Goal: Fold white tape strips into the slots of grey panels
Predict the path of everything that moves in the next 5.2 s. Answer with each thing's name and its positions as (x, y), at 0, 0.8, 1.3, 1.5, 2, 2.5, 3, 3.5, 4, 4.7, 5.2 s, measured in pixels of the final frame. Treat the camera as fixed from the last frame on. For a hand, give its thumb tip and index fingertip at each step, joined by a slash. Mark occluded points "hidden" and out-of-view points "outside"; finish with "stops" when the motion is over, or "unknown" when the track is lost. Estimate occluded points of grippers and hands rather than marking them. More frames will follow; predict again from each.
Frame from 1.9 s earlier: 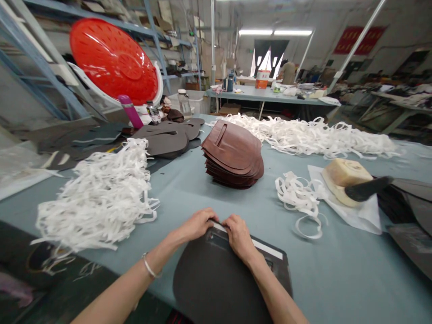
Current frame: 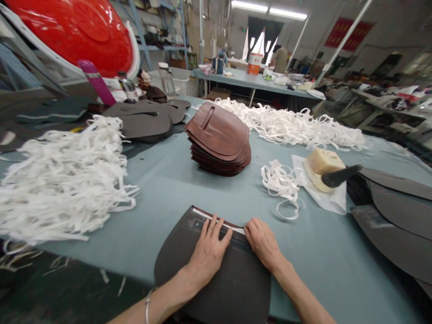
grey slotted panel: (215, 268) (211, 264) (211, 264) (212, 263) (206, 260) (202, 256) (204, 256) (211, 262) (206, 246) (216, 255) (216, 255)
white tape strip: (223, 224) (227, 224) (228, 224) (232, 225) (235, 229) (226, 222) (228, 223) (227, 221) (219, 217) (227, 215) (227, 215)
white tape strip: hidden hidden hidden hidden hidden hidden hidden hidden hidden (144, 211) (201, 222)
left hand: (223, 241)/(232, 230) (222, 234)/(227, 218) (221, 235)/(229, 221) (224, 235)/(232, 223) (230, 240)/(237, 228) (233, 245)/(241, 232) (240, 255)/(248, 241) (218, 226)/(226, 214) (133, 208)/(128, 203) (138, 214)/(140, 204) (200, 226)/(204, 216)
right hand: (247, 227)/(247, 232) (239, 223)/(235, 225) (236, 230)/(232, 230) (240, 229)/(234, 229) (251, 237)/(245, 238) (251, 247)/(248, 249) (254, 253)/(248, 249) (257, 250)/(250, 246) (234, 233)/(229, 233) (156, 209)/(159, 215) (206, 219)/(208, 226)

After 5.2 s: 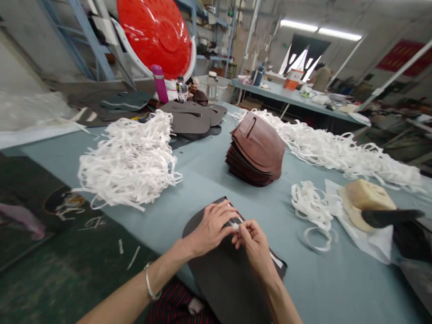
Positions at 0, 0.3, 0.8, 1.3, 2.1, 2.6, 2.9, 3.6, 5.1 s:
grey slotted panel: (231, 265) (231, 265) (231, 265) (231, 265) (231, 265) (231, 265) (231, 265) (231, 265) (232, 256)
white tape strip: (235, 226) (250, 238) (249, 246) (248, 247) (250, 239) (252, 239) (253, 240) (252, 240) (238, 226)
left hand: (235, 229)/(238, 221) (245, 238)/(239, 245) (234, 242)/(230, 251) (228, 228)/(223, 233) (223, 219)/(220, 224) (224, 219)/(221, 222) (223, 228)/(229, 222) (218, 238)/(239, 232) (222, 216)/(225, 210)
right hand: (242, 224)/(240, 231) (264, 244)/(266, 248) (268, 249)/(262, 248) (276, 257)/(271, 265) (282, 259)/(280, 264) (283, 258)/(281, 264) (286, 261)/(284, 265) (287, 266)/(285, 269) (255, 239)/(254, 245)

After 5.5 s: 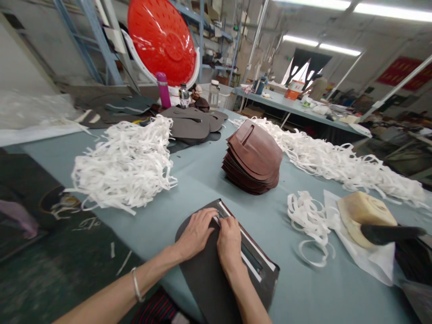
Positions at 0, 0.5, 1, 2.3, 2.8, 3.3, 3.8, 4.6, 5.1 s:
grey slotted panel: (223, 268) (217, 271) (217, 272) (218, 274) (225, 243) (232, 242) (229, 243) stops
white tape strip: (248, 238) (248, 238) (248, 238) (246, 240) (207, 274) (204, 273) (225, 281) stops
white tape strip: (243, 257) (228, 242) (245, 267) (237, 250) (224, 255) (216, 253) (229, 255) stops
white tape strip: hidden hidden hidden hidden hidden hidden (167, 184) (233, 240) (217, 233)
left hand: (212, 227)/(220, 216) (211, 230)/(222, 222) (213, 233)/(223, 227) (218, 261)/(221, 227) (225, 234)/(243, 234) (215, 221)/(226, 220) (148, 190)/(152, 174) (234, 247)/(241, 237) (193, 188)/(192, 190)
right hand: (225, 226)/(219, 221) (240, 260)/(232, 249) (227, 244)/(221, 236) (257, 296)/(248, 286) (235, 277)/(231, 269) unknown

